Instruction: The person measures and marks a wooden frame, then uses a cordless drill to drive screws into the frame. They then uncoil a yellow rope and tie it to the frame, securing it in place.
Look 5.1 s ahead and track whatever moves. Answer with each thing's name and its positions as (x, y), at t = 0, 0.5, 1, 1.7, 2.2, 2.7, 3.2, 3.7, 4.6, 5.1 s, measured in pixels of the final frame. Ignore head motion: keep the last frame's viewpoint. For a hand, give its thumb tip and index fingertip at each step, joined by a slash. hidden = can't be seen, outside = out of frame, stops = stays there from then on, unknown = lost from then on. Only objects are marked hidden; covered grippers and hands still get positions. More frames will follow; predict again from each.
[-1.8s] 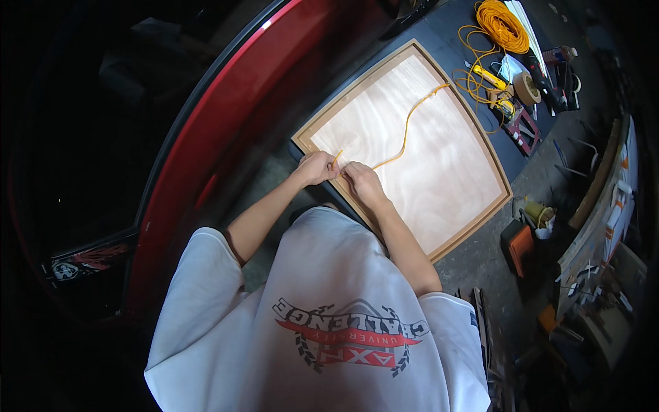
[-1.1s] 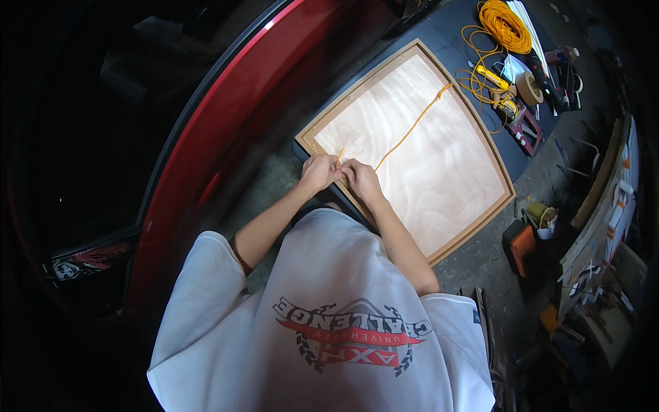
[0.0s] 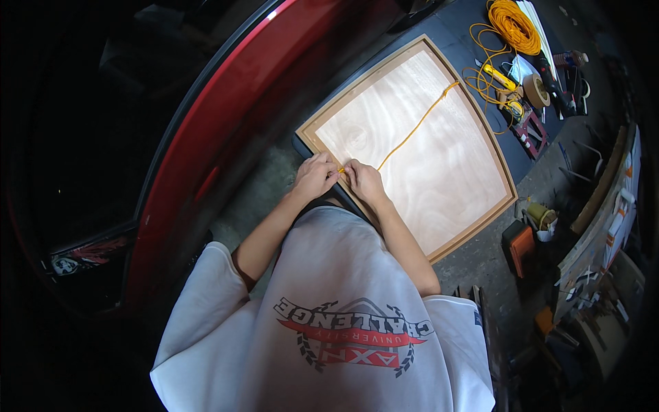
left hand: (339, 176)/(335, 174) (346, 176)/(339, 170) (344, 169)/(343, 164) (339, 172)/(338, 167) (342, 166)/(337, 164) (344, 159)/(341, 162) (344, 156)/(342, 159) (341, 170)/(338, 164) (343, 165)/(340, 162) (347, 163)/(344, 159)
right hand: (346, 168)/(348, 168) (350, 165)/(352, 161) (353, 159)/(353, 160) (346, 158)/(347, 161) (349, 170)/(350, 162) (349, 170)/(349, 168) (343, 178)/(340, 171) (345, 148)/(341, 155) (350, 163)/(352, 163) (354, 162)/(356, 161)

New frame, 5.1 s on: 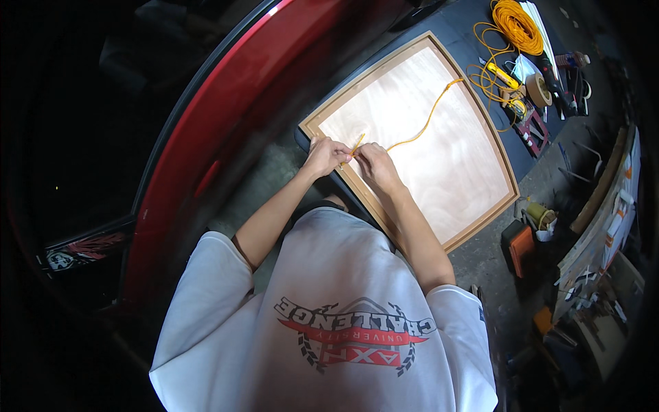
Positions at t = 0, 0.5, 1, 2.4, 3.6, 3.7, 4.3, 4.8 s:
short length of yellow rope: (421, 132) (408, 125) stops
left hand: (350, 158)/(347, 155) (349, 157)/(348, 155) (349, 154)/(343, 152) (360, 148)/(360, 150) (357, 147)/(356, 147) (357, 147)/(355, 148) (339, 126)/(336, 126) (354, 144)/(355, 144)
right hand: (357, 157)/(359, 156) (355, 153)/(358, 153) (353, 152)/(356, 155) (366, 163)/(362, 157) (357, 141)/(360, 142) (358, 142)/(360, 143) (366, 153)/(368, 156) (360, 145)/(363, 149)

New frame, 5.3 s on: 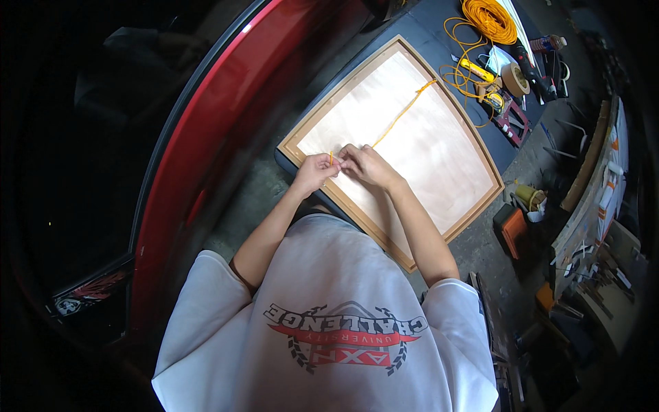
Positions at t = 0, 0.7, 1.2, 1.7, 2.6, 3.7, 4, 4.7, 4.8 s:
wooden frame with plywood backing: (394, 141) (394, 141) (394, 141) (394, 141) (410, 159) (369, 219) (361, 215) (395, 168) (397, 168)
short length of yellow rope: (389, 128) (385, 127) (386, 128) (383, 121) (384, 134) (345, 253) (362, 247) (415, 196) (416, 194)
left hand: (339, 167)/(339, 166) (338, 157)/(335, 155) (335, 161)/(337, 165) (341, 162)/(339, 160) (321, 101)/(314, 102) (313, 286)/(308, 281) (354, 294)/(352, 289) (448, 223)/(441, 224) (450, 221)/(442, 221)
right hand: (343, 161)/(346, 162) (340, 155)/(343, 158) (341, 156)/(343, 158) (338, 154)/(343, 151) (441, 236)/(437, 242) (440, 148)/(447, 145) (373, 108)/(378, 102) (342, 74)/(337, 67) (341, 72)/(335, 68)

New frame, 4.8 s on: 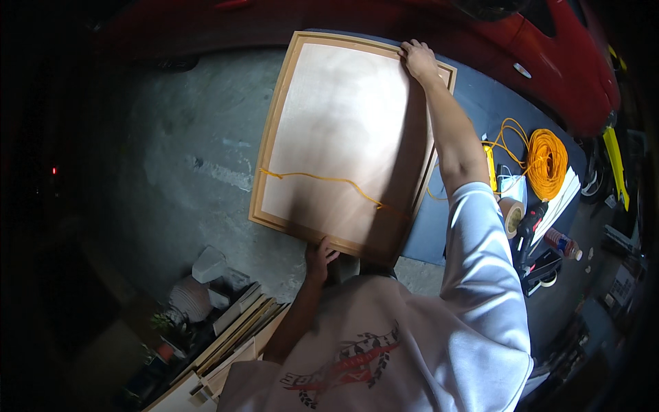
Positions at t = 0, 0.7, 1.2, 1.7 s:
wooden frame with plywood backing: (342, 139) (358, 146) stops
short length of yellow rope: (329, 179) (349, 174) (336, 181) (320, 198)
left hand: (326, 238)/(322, 233) (342, 253)/(334, 252) (372, 205)/(372, 192) (372, 206)/(364, 203)
right hand: (400, 50)/(402, 46) (493, 306)/(487, 301) (531, 278)/(527, 274) (510, 280)/(509, 282)

